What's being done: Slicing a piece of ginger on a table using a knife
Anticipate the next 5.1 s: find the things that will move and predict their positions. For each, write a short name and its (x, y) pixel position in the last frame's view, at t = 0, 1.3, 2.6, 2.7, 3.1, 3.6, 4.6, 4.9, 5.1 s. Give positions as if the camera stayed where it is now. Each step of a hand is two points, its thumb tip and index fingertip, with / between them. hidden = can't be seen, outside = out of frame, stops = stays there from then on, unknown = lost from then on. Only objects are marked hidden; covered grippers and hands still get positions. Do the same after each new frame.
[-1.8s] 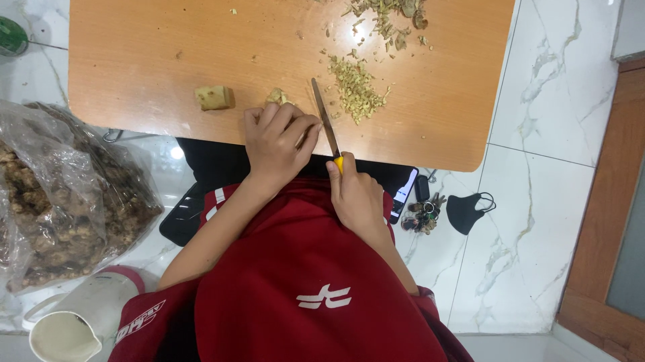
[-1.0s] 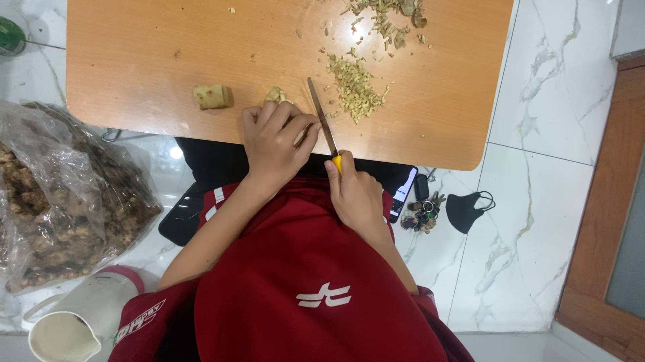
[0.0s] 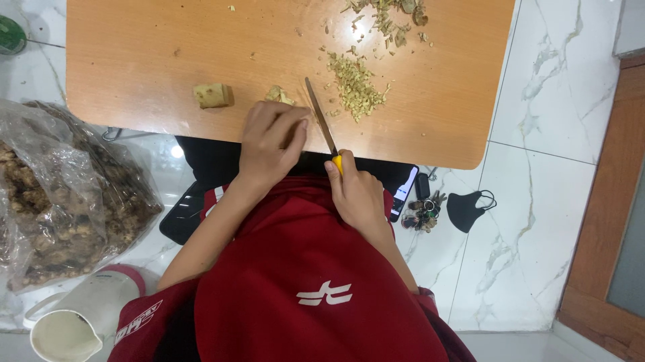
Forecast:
yellow-handled knife: (328, 134) (377, 138) (341, 155) (341, 155) (341, 155) (335, 142) (339, 138) (337, 154) (336, 154)
thin ginger slice: (286, 100) (320, 128) stops
left hand: (302, 119)/(310, 113) (312, 126)/(323, 123) (315, 127)/(314, 125) (316, 129)/(314, 125) (316, 129)/(315, 127) stops
right hand: (330, 163)/(339, 161) (375, 163)/(382, 180) (348, 175)/(353, 185) (348, 175)/(354, 183) (349, 176)/(355, 184) (343, 160)/(350, 168) (343, 162)/(353, 170) (344, 174)/(350, 188) (343, 174)/(351, 187)

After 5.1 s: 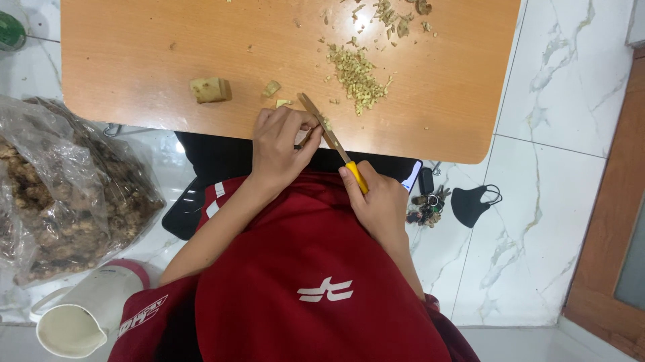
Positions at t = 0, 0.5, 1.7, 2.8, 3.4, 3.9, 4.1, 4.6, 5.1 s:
yellow-handled knife: (339, 148) (344, 135) (341, 151) (342, 154) (341, 151) (335, 140) (333, 137) (339, 144) (346, 145)
left hand: (318, 123)/(314, 125) (318, 123)/(314, 128) (315, 123)/(311, 133) (314, 123)/(312, 136) (315, 122)/(312, 139) (316, 123)/(310, 137) (315, 122)/(311, 137) (314, 122)/(311, 133) (317, 121)/(320, 120)
right hand: (345, 169)/(353, 182) (349, 159)/(358, 176) (348, 172)/(353, 189) (351, 177)/(354, 186) (350, 170)/(356, 183) (344, 159)/(351, 174) (339, 159)/(346, 168) (347, 165)/(351, 182) (353, 168)/(357, 182)

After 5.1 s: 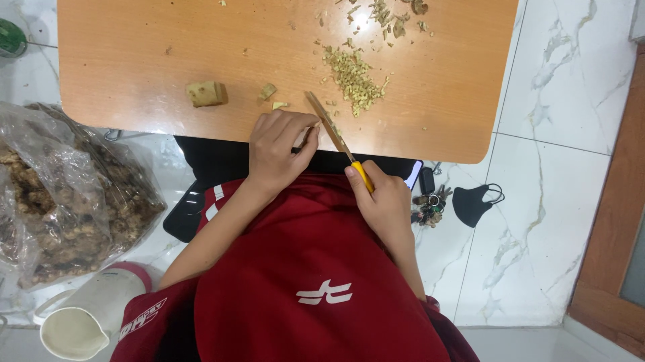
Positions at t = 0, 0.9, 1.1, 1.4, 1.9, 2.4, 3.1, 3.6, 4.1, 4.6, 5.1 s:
yellow-handled knife: (344, 147) (339, 149) (338, 147) (338, 148) (337, 147) (327, 137) (329, 137) (333, 134) (350, 114) (363, 126) (349, 130)
right hand: (351, 169)/(355, 184) (348, 167)/(348, 193) (349, 164)/(345, 191) (348, 165)/(343, 190) (345, 164)/(345, 190) (330, 158)/(342, 162) (332, 159)/(342, 176) (336, 157)/(349, 153) (354, 153)/(358, 152) (368, 156)/(372, 157) (355, 159)/(363, 165)

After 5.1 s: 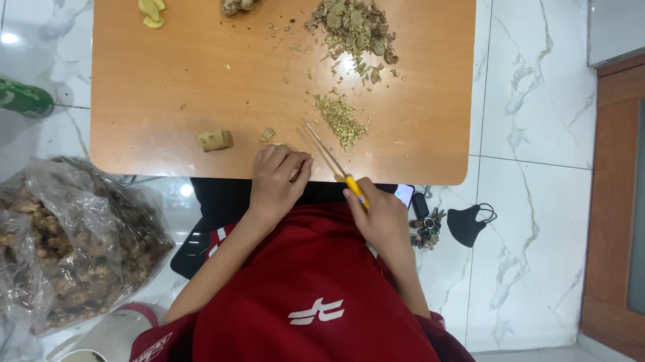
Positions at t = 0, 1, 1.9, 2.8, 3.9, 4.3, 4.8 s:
yellow-handled knife: (340, 167) (352, 165) (329, 174) stops
right hand: (346, 191)/(354, 197) (358, 188)/(364, 192) (336, 196)/(341, 199) (329, 192)/(338, 196) stops

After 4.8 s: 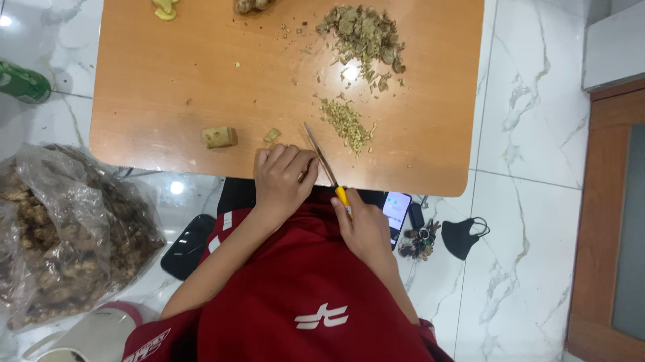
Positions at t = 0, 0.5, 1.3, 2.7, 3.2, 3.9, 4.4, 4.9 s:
right hand: (336, 200)/(343, 204) (331, 193)/(339, 189) (337, 199)/(346, 207) (337, 204)/(347, 211) (334, 200)/(340, 210) (331, 194)/(338, 195) (335, 198)/(341, 207) (328, 197)/(336, 195)

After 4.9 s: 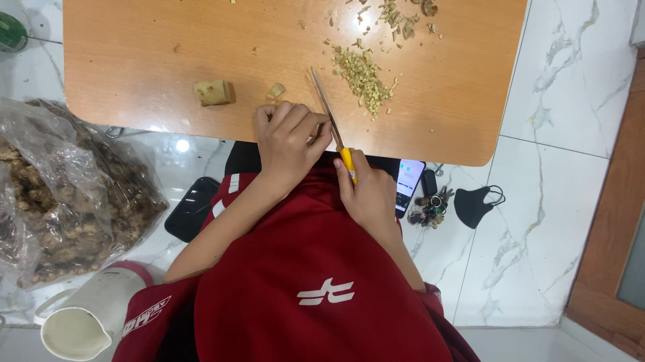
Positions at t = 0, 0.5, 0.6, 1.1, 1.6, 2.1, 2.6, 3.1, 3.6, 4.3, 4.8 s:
yellow-handled knife: (336, 131) (359, 139) (353, 139) (344, 142) (342, 141) (341, 140) (366, 136) (372, 140) (377, 145) (344, 164) (385, 140)
left hand: (324, 118)/(326, 124) (325, 119)/(327, 121) (323, 121)/(325, 123) (314, 122)/(337, 100) (311, 121)/(336, 101) (313, 119)/(336, 103) (302, 117)/(319, 94) (281, 108)/(288, 90) (298, 117)/(300, 111) (310, 118)/(305, 108) (331, 131)/(335, 124)
right hand: (338, 162)/(347, 159) (359, 171)/(364, 178) (354, 171)/(358, 178) (347, 170)/(352, 173) (345, 170)/(351, 175) (345, 168)/(348, 176) (368, 162)/(374, 168) (373, 164)/(379, 165) (376, 168)/(383, 179) (356, 188)/(361, 188) (384, 168)/(391, 178)

